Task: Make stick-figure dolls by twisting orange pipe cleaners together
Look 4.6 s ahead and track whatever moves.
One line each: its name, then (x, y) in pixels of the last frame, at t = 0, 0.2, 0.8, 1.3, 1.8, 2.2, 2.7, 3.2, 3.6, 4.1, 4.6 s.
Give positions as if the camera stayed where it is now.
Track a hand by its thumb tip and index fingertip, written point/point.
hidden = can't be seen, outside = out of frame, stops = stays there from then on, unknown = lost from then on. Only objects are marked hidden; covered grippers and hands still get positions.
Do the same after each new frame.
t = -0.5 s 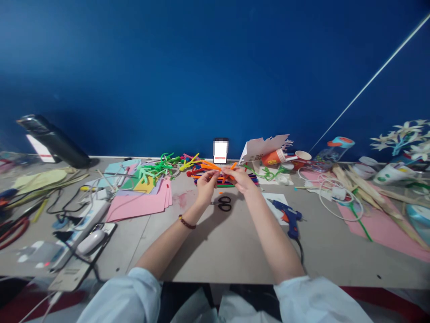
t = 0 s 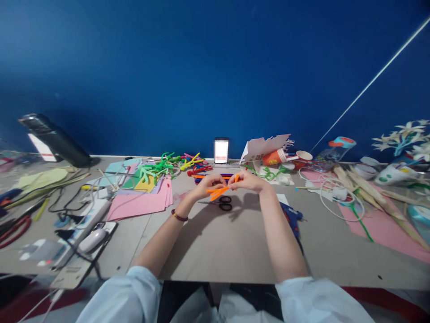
orange pipe-cleaner stick figure: (223, 188) (226, 196) (224, 176) (218, 171) (224, 177) (221, 166) (221, 168) (222, 168) (215, 168) (216, 172) (217, 172)
left hand: (225, 187)/(224, 188) (226, 195)/(226, 197) (216, 176)/(220, 177) (217, 174)/(220, 173) (222, 177)/(222, 176) (220, 171)/(221, 175) (220, 172)/(221, 179) (222, 174)/(224, 180) (219, 170)/(214, 172) (216, 169)/(216, 170) (215, 168)/(215, 167)
right hand: (229, 188)/(229, 188) (230, 198)/(231, 198) (224, 176)/(223, 178) (220, 169)/(220, 172) (229, 165)/(227, 169) (236, 160)/(228, 164) (221, 173)/(220, 174) (222, 171)/(222, 174) (218, 171)/(218, 172) (216, 173)/(214, 173) (217, 172)/(215, 174)

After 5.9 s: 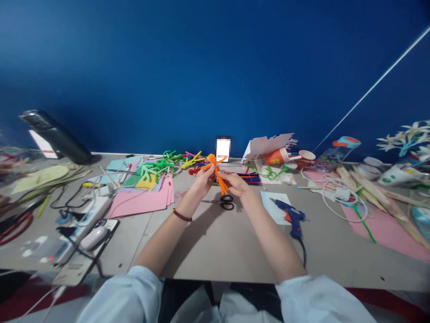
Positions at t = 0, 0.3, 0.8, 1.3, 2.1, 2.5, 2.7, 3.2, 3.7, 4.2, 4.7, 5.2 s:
orange pipe-cleaner stick figure: (218, 173) (218, 171) (218, 170) (217, 170) (224, 169) (223, 168) (221, 168) (221, 168) (227, 168) (222, 167) stops
left hand: (215, 165)/(217, 167) (215, 166)/(217, 167) (216, 167)/(216, 167) (214, 167)/(215, 166) (218, 169)/(217, 162) (223, 171)/(220, 162) (222, 168)/(220, 163) (222, 169)/(219, 163) (226, 171)/(223, 163) (225, 171)/(226, 172) (225, 172)/(226, 176) (225, 172)/(224, 172)
right hand: (218, 174)/(218, 174) (219, 172)/(217, 171) (216, 171)/(218, 172) (214, 170)/(217, 173) (224, 164)/(222, 168) (222, 165)/(219, 167) (219, 166)/(216, 168) (220, 166)/(216, 167) (227, 160)/(225, 162) (222, 165)/(218, 167) stops

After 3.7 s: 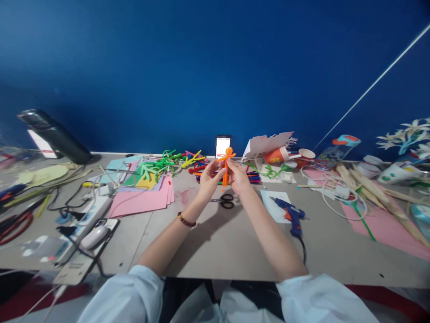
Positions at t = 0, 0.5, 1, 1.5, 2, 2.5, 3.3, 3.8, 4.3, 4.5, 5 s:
orange pipe-cleaner stick figure: (226, 167) (222, 166) (223, 167) (221, 165) (221, 165) (221, 163) (212, 167) stops
left hand: (226, 170)/(223, 162) (225, 170)/(226, 171) (225, 171)/(226, 175) (225, 171)/(224, 171) (225, 173)/(224, 175) (215, 165)/(215, 163) (214, 166)/(212, 169) (212, 163)/(214, 166) (214, 165)/(216, 169) (213, 166)/(213, 171) (212, 165)/(211, 170)
right hand: (227, 159)/(225, 161) (222, 164)/(218, 166) (223, 166)/(218, 167) (221, 167)/(220, 166) (220, 165)/(219, 167) (220, 164)/(219, 164) (214, 172)/(211, 179) (215, 171)/(210, 175) (213, 169)/(212, 177) (211, 170)/(212, 179) (212, 174)/(210, 182)

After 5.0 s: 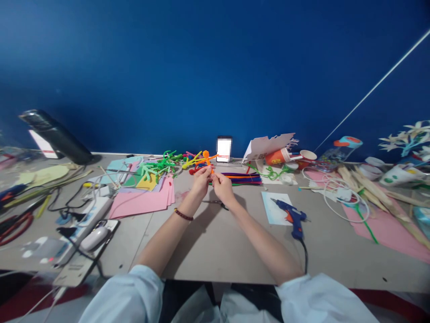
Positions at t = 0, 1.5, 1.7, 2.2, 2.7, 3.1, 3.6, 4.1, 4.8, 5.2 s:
orange pipe-cleaner stick figure: (211, 168) (219, 172) (219, 171) (215, 166) stops
right hand: (213, 175)/(211, 182) (217, 169)/(215, 171) (218, 167)/(216, 169) (216, 169)/(216, 171) (216, 169)/(217, 172) (217, 168)/(217, 171) (215, 172)/(213, 176) (215, 169)/(214, 173) (215, 171)/(215, 174) (217, 168)/(217, 172)

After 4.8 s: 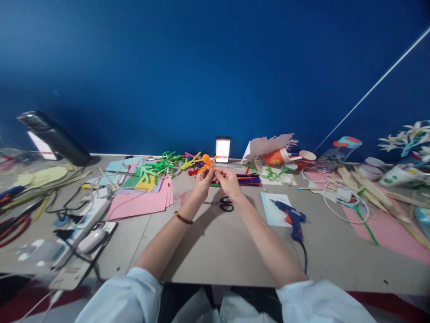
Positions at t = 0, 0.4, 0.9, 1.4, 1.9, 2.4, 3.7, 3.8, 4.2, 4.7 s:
orange pipe-cleaner stick figure: (212, 168) (214, 168) (215, 171) (218, 173) (219, 173) (215, 170) (219, 171) (219, 171) (220, 172) (221, 168)
left hand: (214, 170)/(214, 171) (216, 170)/(214, 170) (213, 167)/(215, 169) (218, 170)/(218, 170) (219, 170)/(218, 171) (218, 169)/(217, 166) (221, 169)/(218, 177) (221, 169)/(217, 178) stops
right hand: (214, 172)/(214, 176) (216, 169)/(216, 173) (215, 170)/(213, 171) (219, 171)/(217, 175) (218, 171)/(220, 176) (218, 168)/(217, 166) (219, 166)/(218, 172) (219, 165)/(217, 173) (220, 164)/(215, 171) (221, 165)/(219, 167)

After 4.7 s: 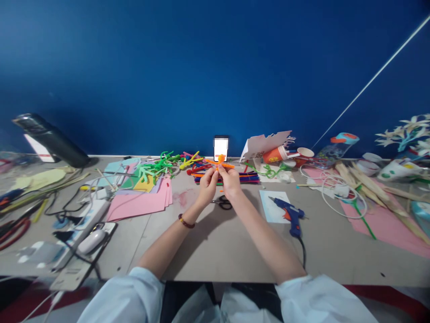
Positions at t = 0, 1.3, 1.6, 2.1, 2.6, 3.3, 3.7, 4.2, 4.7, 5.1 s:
left hand: (219, 172)/(216, 180) (219, 171)/(218, 180) (218, 168)/(216, 178) (217, 167)/(219, 175) (218, 167)/(218, 173) (219, 168)/(218, 175) (215, 166)/(221, 171) stops

